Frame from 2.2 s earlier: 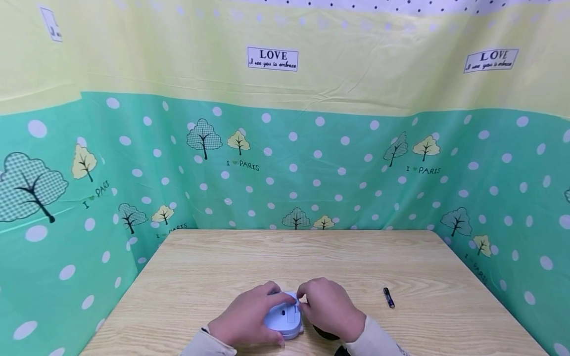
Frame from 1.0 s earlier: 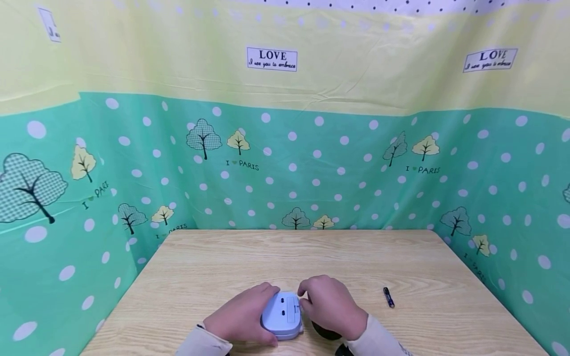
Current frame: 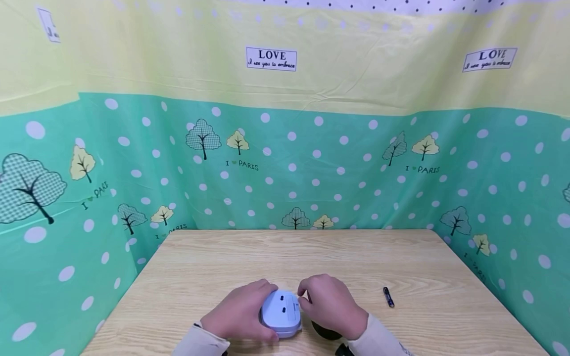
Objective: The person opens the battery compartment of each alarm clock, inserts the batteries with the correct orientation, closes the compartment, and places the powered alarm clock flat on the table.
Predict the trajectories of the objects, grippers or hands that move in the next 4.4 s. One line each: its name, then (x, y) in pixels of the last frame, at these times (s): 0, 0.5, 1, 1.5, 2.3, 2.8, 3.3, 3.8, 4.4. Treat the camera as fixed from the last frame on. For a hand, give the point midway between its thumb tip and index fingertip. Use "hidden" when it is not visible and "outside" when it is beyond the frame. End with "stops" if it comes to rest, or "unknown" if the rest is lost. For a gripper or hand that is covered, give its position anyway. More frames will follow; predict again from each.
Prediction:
light blue square alarm clock: (281, 313) (280, 311) (279, 308) (278, 304) (275, 301) (275, 299) (277, 298) stops
left hand: (275, 317) (274, 313) (272, 307) (271, 298) (270, 295) (273, 298) (275, 298) (277, 297) (276, 293)

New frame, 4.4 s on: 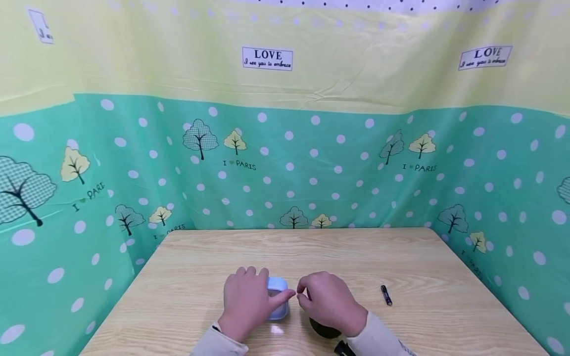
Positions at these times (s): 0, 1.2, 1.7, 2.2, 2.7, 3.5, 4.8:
light blue square alarm clock: (276, 295) (266, 290) stops
left hand: (273, 293) (268, 287) (267, 286) (266, 287) (265, 288) (267, 284) (293, 283)
right hand: (295, 298) (293, 298) (297, 294) (316, 294) (323, 296) (332, 297) (343, 305)

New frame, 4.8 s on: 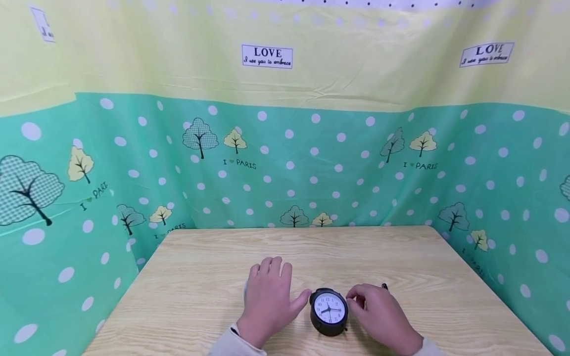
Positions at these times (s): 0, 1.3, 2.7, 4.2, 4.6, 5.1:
left hand: (295, 283) (310, 290) (319, 302) (319, 308) stops

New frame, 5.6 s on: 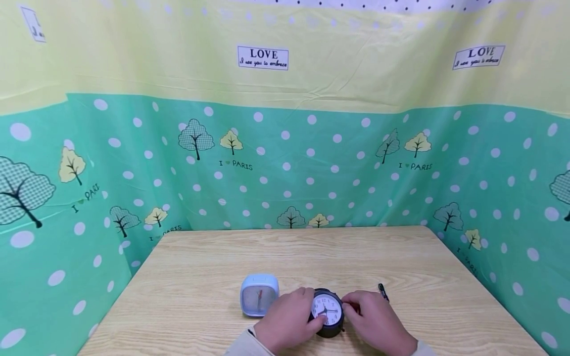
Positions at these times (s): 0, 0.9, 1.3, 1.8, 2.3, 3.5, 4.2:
left hand: (317, 310) (318, 311) (320, 307) (319, 305) (320, 304) (322, 288) (319, 295)
right hand: (338, 307) (337, 307) (338, 306) (336, 303) (332, 304) (331, 307) (328, 314)

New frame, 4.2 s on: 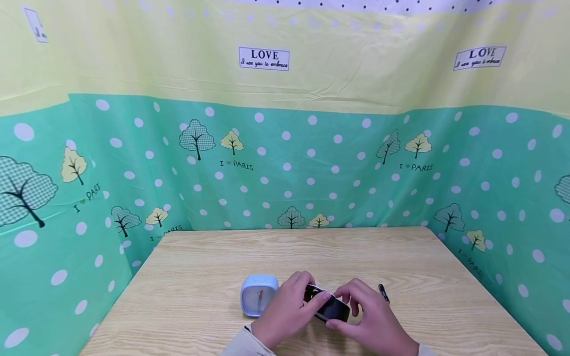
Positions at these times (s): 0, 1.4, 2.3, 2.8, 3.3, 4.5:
left hand: (319, 296) (320, 305) (320, 314) (316, 316) (313, 315) (322, 318)
right hand: (328, 314) (339, 299) (340, 299) (341, 299) (339, 305) (336, 316)

